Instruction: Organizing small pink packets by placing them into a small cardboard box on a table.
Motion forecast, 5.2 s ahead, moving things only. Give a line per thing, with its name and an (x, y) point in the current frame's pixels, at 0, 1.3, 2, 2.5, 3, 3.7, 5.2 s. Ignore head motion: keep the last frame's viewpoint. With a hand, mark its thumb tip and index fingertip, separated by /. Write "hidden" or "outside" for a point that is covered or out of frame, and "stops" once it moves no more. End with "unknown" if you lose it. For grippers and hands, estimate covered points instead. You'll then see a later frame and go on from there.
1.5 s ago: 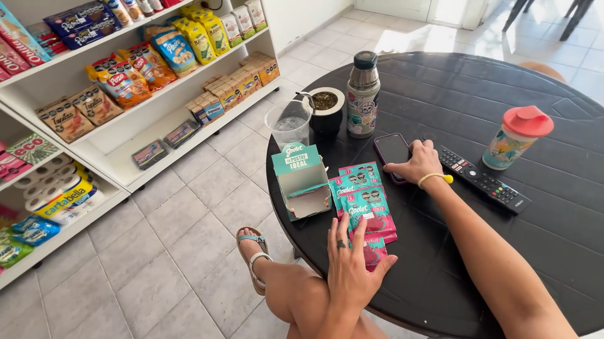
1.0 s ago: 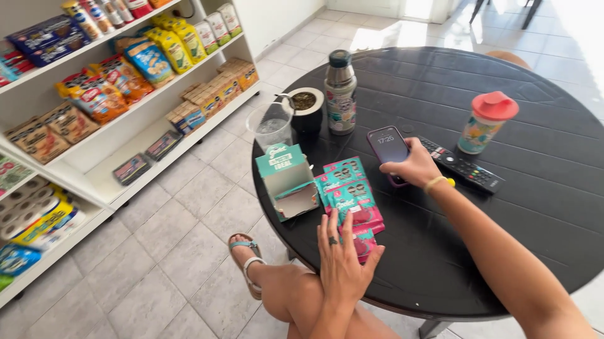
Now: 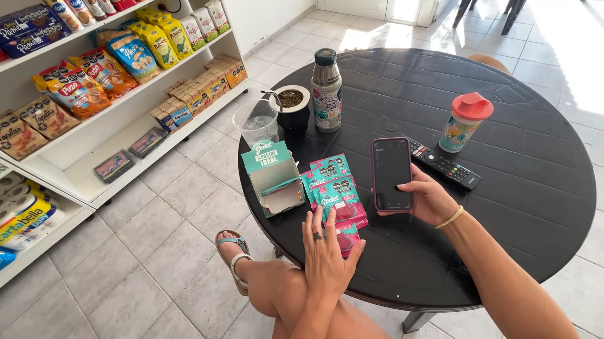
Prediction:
smartphone in purple case: (392, 174) (387, 181) (386, 184) (387, 180) (389, 181) (392, 180) (467, 180)
black remote control: (442, 165) (442, 165) (442, 165) (442, 165) (442, 165) (442, 165) (424, 161)
left hand: (362, 239)/(332, 209) (362, 239)/(332, 209) (361, 239)/(333, 210) (361, 240)/(333, 209) (362, 239)/(333, 210) (362, 239)/(333, 210) (423, 182)/(422, 159)
right hand: (398, 190)/(387, 160) (395, 194)/(383, 169) (391, 191)/(382, 176) (391, 213)/(381, 168) (395, 178)/(384, 168) (396, 177)/(388, 171) (475, 168)/(466, 169)

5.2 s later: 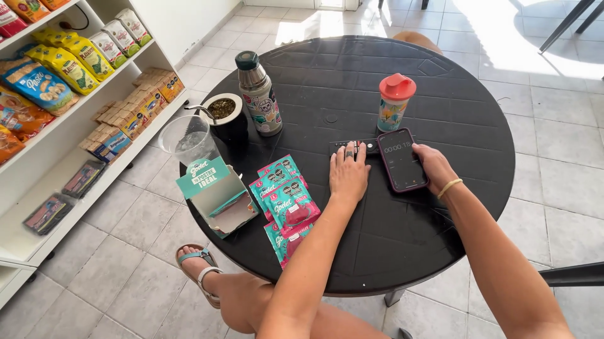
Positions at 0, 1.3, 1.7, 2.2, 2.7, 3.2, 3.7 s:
smartphone in purple case: (402, 160) (385, 160) stops
teal cardboard display box: (219, 197) (219, 197) (212, 183) (211, 185) (212, 195) stops
pink and teal packet: (227, 203) (227, 203) (237, 204) (250, 205) (264, 207) (267, 216) (270, 247)
left hand: (368, 167)/(363, 145) (272, 220)/(262, 219) (226, 206)/(229, 199) (205, 182)/(207, 188) (263, 220)/(258, 212) (259, 235)/(256, 230) (262, 253)/(240, 246)
right hand: (409, 146)/(402, 148) (288, 184)/(304, 176) (299, 208)/(301, 196) (280, 214)/(282, 203) (268, 187)/(274, 190) (278, 206)/(261, 193) (269, 261)/(267, 255)

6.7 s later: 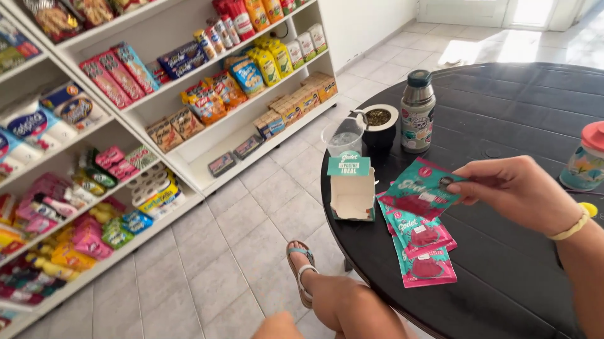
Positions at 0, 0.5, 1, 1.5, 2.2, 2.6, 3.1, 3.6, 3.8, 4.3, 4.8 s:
teal cardboard display box: (352, 188) (352, 188) (357, 207) (357, 206) (361, 208) (359, 206) (359, 209) (357, 205) stops
pink and teal packet: (421, 189) (409, 178) (352, 185) (353, 199) (356, 199) (356, 199) hidden hidden hidden hidden hidden
pink and teal packet: (419, 233) (419, 233) (419, 233) (419, 233) (418, 227) (386, 216) (355, 197) (357, 210) (357, 212) (359, 204) (359, 204)
pink and teal packet: (392, 211) (392, 211) (392, 211) (392, 211) (392, 211) (392, 211) (392, 211) (392, 211) (392, 211) (392, 211) (404, 205)
left hand: (284, 307)/(283, 303) (329, 167)/(326, 155) (339, 188)/(340, 179) (339, 191)/(345, 181) (341, 187)/(342, 185) (340, 187)/(342, 186) (349, 187)/(345, 184) (341, 190)/(338, 184) (345, 204)/(332, 191) (351, 212)/(334, 200) (349, 210)/(334, 201)
right hand: (454, 190)/(456, 196) (438, 180)/(437, 178) (375, 175)/(369, 174) (367, 191)/(369, 189) (421, 227)/(415, 203) (389, 205)/(390, 201) (374, 185)/(378, 187) (369, 192)/(371, 198) (368, 195)/(369, 197) (372, 172)/(383, 173) (410, 222)/(401, 182)

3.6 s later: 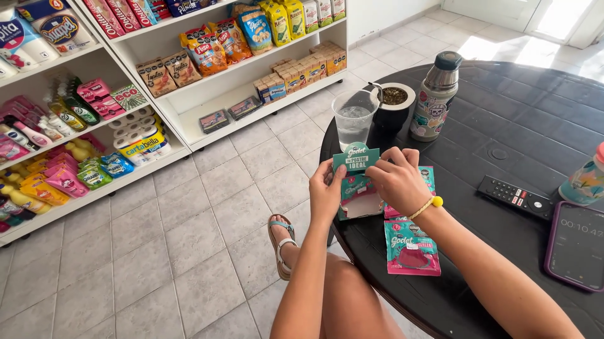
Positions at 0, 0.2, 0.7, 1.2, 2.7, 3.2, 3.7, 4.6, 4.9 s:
teal cardboard display box: (358, 185) (358, 184) (358, 180) (358, 182) (359, 179) (361, 194) (361, 202) stops
pink and teal packet: (400, 189) (400, 189) (400, 189) (406, 192) (361, 182) (355, 201) (361, 208) stops
pink and teal packet: (412, 248) (412, 248) (412, 248) (412, 248) (412, 248) (412, 248) (412, 248) (418, 240) (389, 184)
left hand: (345, 166)/(342, 160) (347, 181)/(334, 166) (350, 190)/(334, 175) (348, 188)/(333, 177) (347, 195)/(337, 178) (349, 215)/(340, 188) (363, 207)/(340, 190) stops
right hand: (372, 173)/(373, 180) (369, 176)/(370, 178) (380, 153)/(392, 156) (404, 210)/(403, 169) (377, 172)/(381, 173) (379, 190)/(377, 199) (402, 248)/(404, 220) (422, 238)/(425, 241) (401, 195)/(398, 191)

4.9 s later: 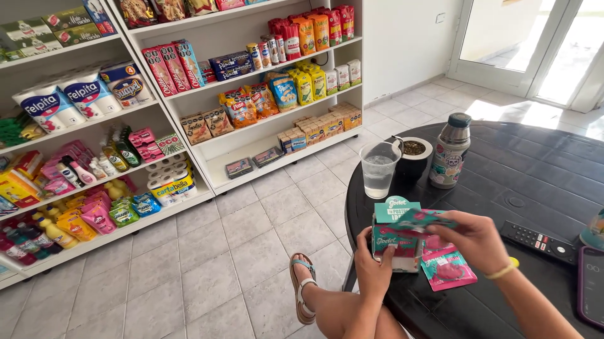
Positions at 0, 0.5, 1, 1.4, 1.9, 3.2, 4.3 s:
pink and teal packet: (420, 221) (402, 227) (399, 234) (399, 236) (395, 239) (400, 244) (400, 244)
pink and teal packet: (439, 225) (439, 225) (439, 225) (439, 225) (439, 225) (438, 228) (491, 168)
left hand: (392, 245)/(373, 231) (393, 244)/(372, 230) (393, 246)/(372, 230) (392, 247)/(373, 230) (392, 251)/(371, 225) (399, 254)/(372, 229) (397, 253)/(373, 232)
right hand: (432, 231)/(428, 227) (410, 228)/(409, 224) (406, 230)/(406, 229) (406, 230)/(417, 235) (405, 232)/(405, 225) (425, 257)/(453, 229) (491, 185)/(500, 165)

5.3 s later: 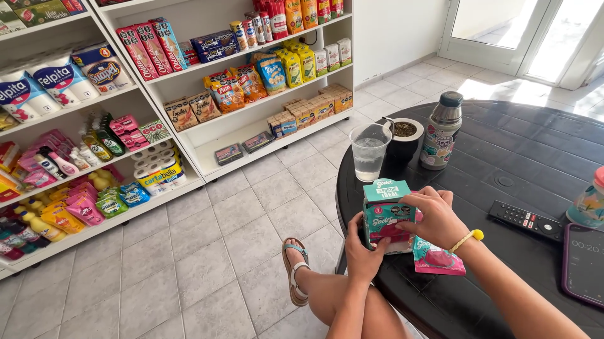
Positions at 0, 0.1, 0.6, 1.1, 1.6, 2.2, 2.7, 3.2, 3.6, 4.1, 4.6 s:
pink and teal packet: (392, 222) (392, 222) (390, 230) (387, 229) (386, 232) (378, 228) (378, 231) (388, 234) stops
right hand: (396, 226)/(400, 211) (396, 226)/(397, 209) (395, 218)/(391, 206) (393, 216)/(385, 205) (391, 217)/(379, 214) (378, 243)/(377, 227) (372, 236)/(382, 234) (399, 231)/(391, 211) (427, 281)/(419, 226) (430, 278)/(422, 217) (436, 273)/(433, 232)

